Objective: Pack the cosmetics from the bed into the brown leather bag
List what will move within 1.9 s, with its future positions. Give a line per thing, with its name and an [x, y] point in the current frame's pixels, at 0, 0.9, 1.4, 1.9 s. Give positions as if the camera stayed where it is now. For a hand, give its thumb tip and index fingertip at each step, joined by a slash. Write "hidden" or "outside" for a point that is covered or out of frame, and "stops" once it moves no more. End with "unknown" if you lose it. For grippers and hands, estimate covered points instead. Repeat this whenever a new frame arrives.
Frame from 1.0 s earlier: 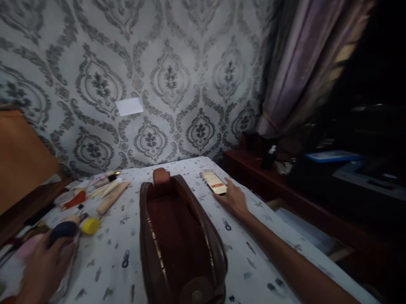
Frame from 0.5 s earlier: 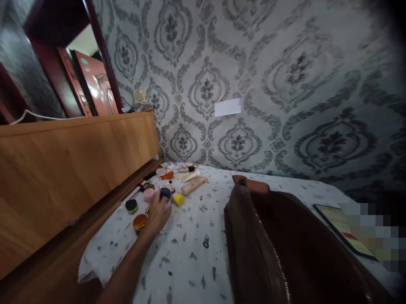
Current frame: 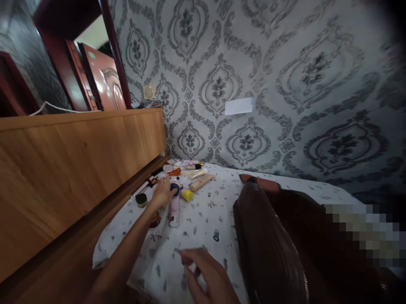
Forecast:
navy-lidded round jar: [174, 189] [165, 172] [165, 179] [168, 178]
left hand: [175, 189]/[172, 179] [167, 173]/[164, 171] [171, 171]/[170, 170] [169, 167]/[167, 166]

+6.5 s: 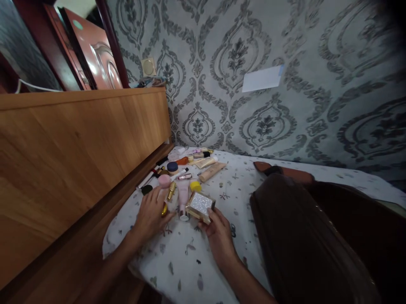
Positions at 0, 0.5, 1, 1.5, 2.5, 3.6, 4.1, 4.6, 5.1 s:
square gold compact with glittery lid: [200, 206] [202, 206] [209, 206] [212, 204] [210, 207] [207, 204] [207, 201] [208, 199] [251, 209]
left hand: [173, 212]/[172, 191] [180, 216]/[180, 201] [190, 204]/[199, 195] [196, 189]/[201, 182] [204, 192]/[206, 198] [201, 189]/[202, 193] [200, 188]/[200, 190] [200, 188]/[201, 187] [230, 189]/[233, 182]
right hand: [206, 207]/[205, 205] [207, 208]/[206, 204] [215, 207]/[214, 205] [216, 207]/[215, 201] [216, 206]/[212, 199] [206, 209]/[208, 200] [206, 208]/[209, 195] [210, 208]/[213, 194] [271, 232]/[262, 202]

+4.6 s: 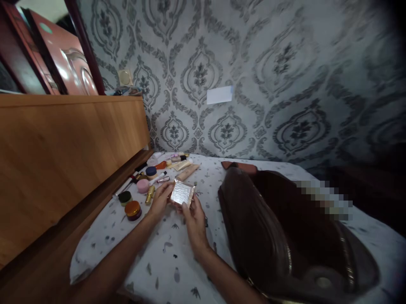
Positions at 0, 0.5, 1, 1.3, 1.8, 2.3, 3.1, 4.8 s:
square gold compact with glittery lid: [182, 194] [213, 193] [361, 199] outside outside [397, 163] hidden hidden
left hand: [174, 185]/[176, 185] [193, 178]/[197, 173] [301, 207]/[284, 159] [361, 215]/[335, 169] [307, 158]/[359, 194] [312, 167]/[310, 172] [257, 212]/[278, 212] [250, 219]/[273, 211]
right hand: [183, 201]/[187, 190] [218, 204]/[216, 186] [381, 214]/[324, 183] outside/[391, 187] [374, 215]/outside [360, 178]/[363, 151] [238, 183]/[241, 181] [248, 208]/[252, 194]

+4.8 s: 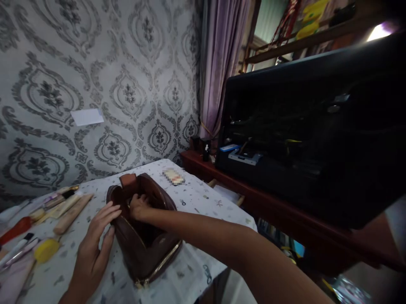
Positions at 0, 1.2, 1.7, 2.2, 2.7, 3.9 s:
left hand: [112, 228]/[122, 211] [111, 227]/[121, 213] [111, 227]/[122, 211] [107, 228]/[113, 208] [54, 241]/[53, 234] [39, 253]/[50, 240]
right hand: [130, 213]/[133, 198] outside outside outside outside outside

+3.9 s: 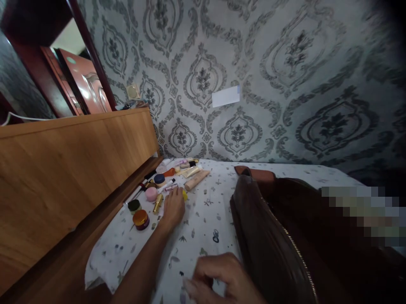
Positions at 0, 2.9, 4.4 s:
round clear pink blush compact: hidden [198, 208] [205, 217]
left hand: [179, 198]/[183, 193] [188, 193]/[201, 197] [207, 232]/[206, 200]

